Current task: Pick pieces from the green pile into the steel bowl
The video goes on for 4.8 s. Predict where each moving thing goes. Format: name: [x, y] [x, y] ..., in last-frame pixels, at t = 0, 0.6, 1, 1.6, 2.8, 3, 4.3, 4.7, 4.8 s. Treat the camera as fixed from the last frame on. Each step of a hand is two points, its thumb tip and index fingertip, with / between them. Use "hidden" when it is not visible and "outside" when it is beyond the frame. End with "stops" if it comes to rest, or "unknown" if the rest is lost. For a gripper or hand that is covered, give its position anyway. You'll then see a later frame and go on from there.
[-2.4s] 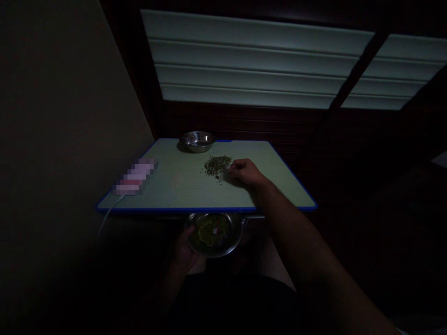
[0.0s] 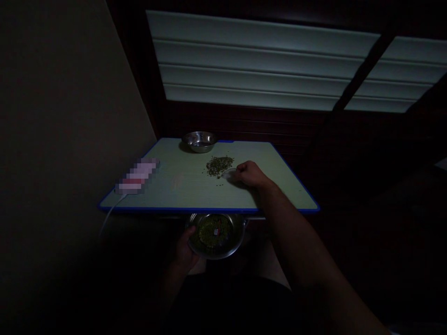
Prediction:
right hand: [233, 178]/[237, 179] [234, 174]/[235, 176] [233, 175]/[234, 176] [233, 173]/[234, 175] [232, 175]/[230, 175] [231, 174]/[229, 174] [232, 176]/[231, 176] stops

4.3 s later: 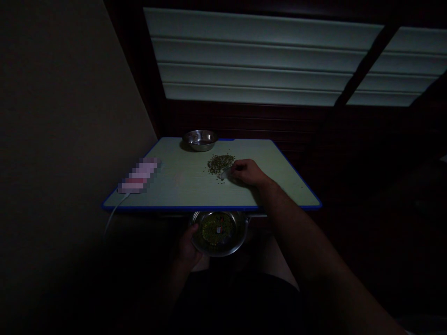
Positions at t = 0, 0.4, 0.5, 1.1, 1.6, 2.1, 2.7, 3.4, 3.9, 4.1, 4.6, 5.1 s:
clear plastic scraper: [228, 172] [229, 172] [228, 173] [223, 179] [217, 185] [212, 193] [206, 198] [229, 169] stops
right hand: [233, 174]/[232, 174] [232, 175]/[233, 175] [232, 175]/[233, 176] [229, 179]/[226, 177] [223, 187]/[220, 182] [218, 197]/[213, 191] [217, 203]/[211, 197] [232, 170]/[233, 169] [230, 173]/[229, 173] stops

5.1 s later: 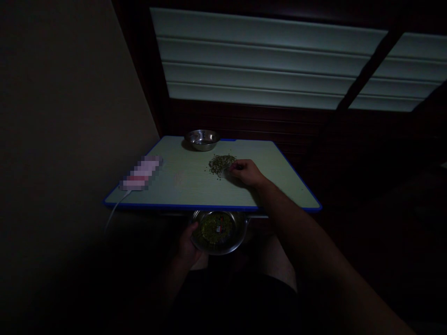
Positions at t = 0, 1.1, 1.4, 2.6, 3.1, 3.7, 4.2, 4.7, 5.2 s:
clear plastic scraper: [228, 170] [227, 172] [228, 172] [219, 176] [213, 186] [207, 200] [194, 175] hidden hidden
right hand: [230, 173]/[230, 172] [230, 174]/[230, 173] [230, 172]/[230, 173] [227, 178]/[224, 173] [220, 191]/[222, 186] [218, 205]/[218, 199] [201, 177]/[199, 172] [170, 168]/[156, 161] [198, 156]/[191, 146]

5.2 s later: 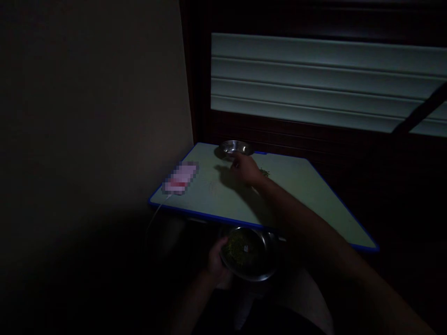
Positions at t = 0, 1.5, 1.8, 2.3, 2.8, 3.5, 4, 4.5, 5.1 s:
right hand: [234, 167]/[228, 156] [265, 184]/[261, 183] [264, 185]/[260, 185] [265, 186]/[261, 186] [266, 186]/[263, 188] [267, 186]/[263, 185] stops

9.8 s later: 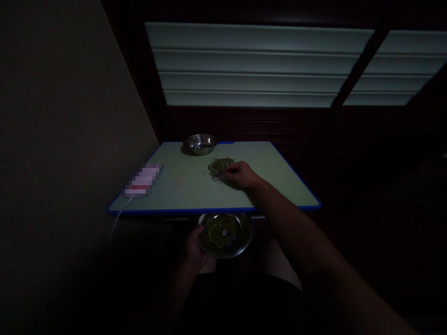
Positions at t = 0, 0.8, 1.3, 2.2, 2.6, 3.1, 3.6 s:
clear plastic scraper: [221, 175] [206, 185] [221, 184] [209, 202] [244, 172] [237, 170] [233, 175]
right hand: [223, 176]/[220, 174] [211, 185]/[209, 181] [225, 179]/[229, 180] [216, 200]/[218, 202] [250, 171]/[252, 172] [241, 171]/[243, 171] [238, 176]/[240, 176]

